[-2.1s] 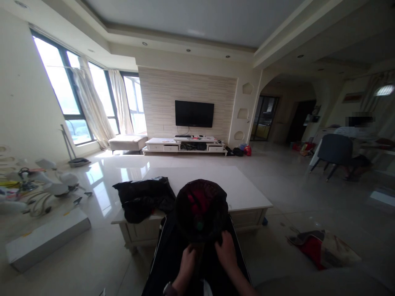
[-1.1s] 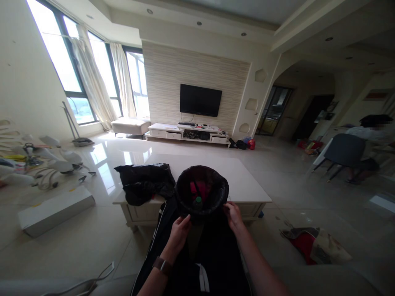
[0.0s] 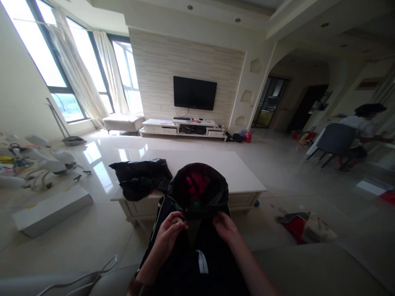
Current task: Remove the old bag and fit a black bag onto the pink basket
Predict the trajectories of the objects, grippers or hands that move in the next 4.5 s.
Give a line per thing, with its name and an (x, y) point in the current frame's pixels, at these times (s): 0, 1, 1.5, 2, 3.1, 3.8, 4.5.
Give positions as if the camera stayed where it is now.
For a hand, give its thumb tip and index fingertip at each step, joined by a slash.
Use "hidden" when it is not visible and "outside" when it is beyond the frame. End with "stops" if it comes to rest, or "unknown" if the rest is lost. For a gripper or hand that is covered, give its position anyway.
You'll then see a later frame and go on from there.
black trash bag with red drawstring: (199, 193) (200, 192) (198, 192) hidden (203, 203) (208, 214) (203, 221)
left hand: (183, 222)/(181, 215) (176, 211)/(177, 211) (168, 204)/(164, 204) unknown
right hand: (216, 211)/(220, 209) (231, 203)/(233, 202) (224, 210)/(225, 208) unknown

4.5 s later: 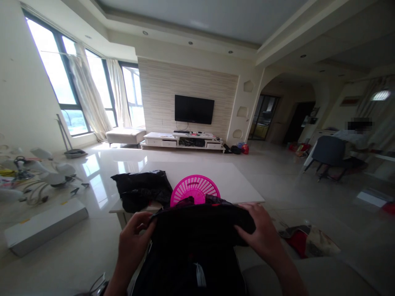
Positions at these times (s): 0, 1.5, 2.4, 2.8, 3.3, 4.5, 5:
black trash bag with red drawstring: (201, 227) (204, 234) (195, 235) (201, 241) (203, 239) (204, 237) (208, 240)
right hand: (237, 224)/(237, 209) (242, 220)/(246, 233) (223, 239)/(224, 241) (232, 226)/(229, 233) (261, 238)/(257, 247) (251, 242)/(249, 254) (291, 265)/(282, 278)

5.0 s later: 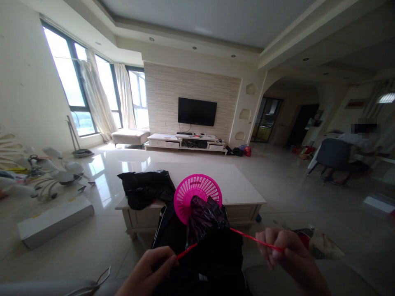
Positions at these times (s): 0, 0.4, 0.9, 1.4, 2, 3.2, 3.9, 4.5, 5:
black trash bag with red drawstring: (210, 230) (203, 227) (208, 233) (207, 231) (206, 229) (207, 225) (206, 224) (199, 229) (202, 226)
right hand: (284, 251)/(276, 262) (259, 251)/(253, 247) (254, 236)/(250, 243) (256, 251)/(254, 205) (232, 234)/(230, 238) (263, 242)/(267, 238) (261, 244)/(266, 240) (240, 248)/(243, 243) (242, 251)/(246, 246)

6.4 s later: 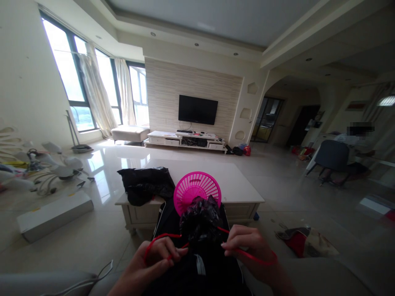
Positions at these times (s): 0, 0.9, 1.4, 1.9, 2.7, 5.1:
black trash bag with red drawstring: (202, 223) (202, 224) (203, 225) (204, 225) (197, 216) hidden
left hand: (167, 260)/(167, 268) (167, 277)/(165, 290) unknown
right hand: (224, 253)/(221, 255) (244, 237)/(232, 250) unknown

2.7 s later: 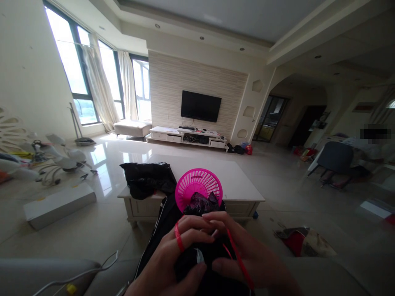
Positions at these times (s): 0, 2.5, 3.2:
black trash bag with red drawstring: (202, 211) hidden (245, 173)
pink plastic basket: (199, 189) (200, 182) (200, 180)
left hand: (202, 261)/(214, 245) (190, 190)/(188, 189) (193, 185)/(189, 187)

